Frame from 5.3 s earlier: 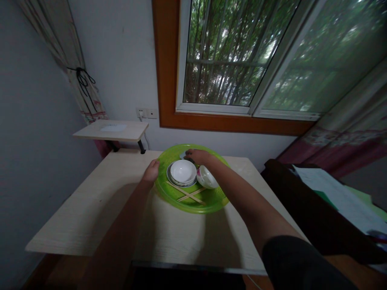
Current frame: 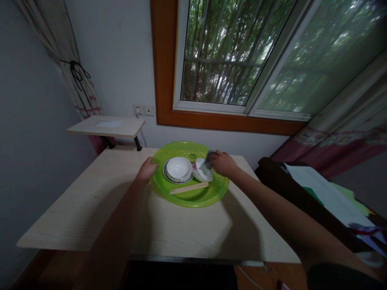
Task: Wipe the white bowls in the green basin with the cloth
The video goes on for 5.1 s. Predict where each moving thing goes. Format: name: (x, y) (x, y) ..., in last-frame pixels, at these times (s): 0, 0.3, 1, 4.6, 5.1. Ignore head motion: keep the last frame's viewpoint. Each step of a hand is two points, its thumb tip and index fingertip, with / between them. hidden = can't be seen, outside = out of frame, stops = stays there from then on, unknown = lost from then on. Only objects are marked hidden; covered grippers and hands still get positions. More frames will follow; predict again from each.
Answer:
small grey-blue cloth: (209, 160) (208, 152) (206, 151) (167, 188) (166, 187)
right hand: (213, 165)/(212, 164) (213, 159)/(208, 153) (207, 154)/(211, 151) (170, 193)/(159, 189) (174, 197)/(163, 193)

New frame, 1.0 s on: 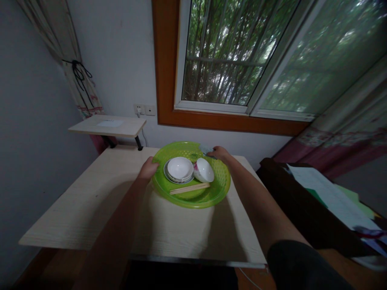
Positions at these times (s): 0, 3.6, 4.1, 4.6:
small grey-blue cloth: (207, 151) (168, 188) (167, 188) (213, 193)
right hand: (208, 155)/(212, 151) (171, 193)/(160, 189) (175, 197)/(164, 193) (214, 188)/(220, 190)

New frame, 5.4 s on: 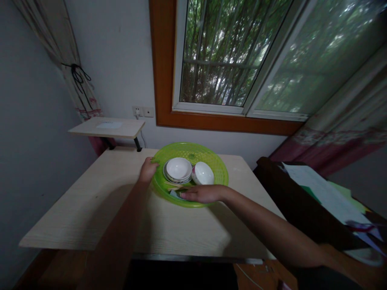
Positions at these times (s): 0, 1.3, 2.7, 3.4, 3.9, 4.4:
small grey-blue cloth: (177, 194) (212, 162) (207, 169) (192, 149) (194, 148) (194, 143)
white bowl: (178, 168) (178, 168) (180, 169) (180, 166) (183, 158) (188, 155)
right hand: (182, 196)/(183, 204) (218, 166)/(216, 165) (212, 171)/(210, 169) (195, 147)/(194, 148) (191, 156)/(193, 150) (198, 153)/(196, 152)

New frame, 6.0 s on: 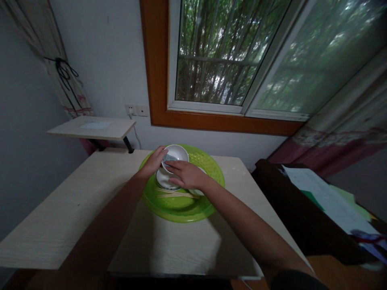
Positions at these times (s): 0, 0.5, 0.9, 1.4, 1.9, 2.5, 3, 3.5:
right hand: (170, 181)/(165, 169) (169, 176)/(176, 164) (168, 180)/(166, 171) (168, 176)/(170, 161) (169, 177)/(170, 174) (167, 177)/(173, 162) (168, 185)/(165, 171) (174, 178)/(171, 168)

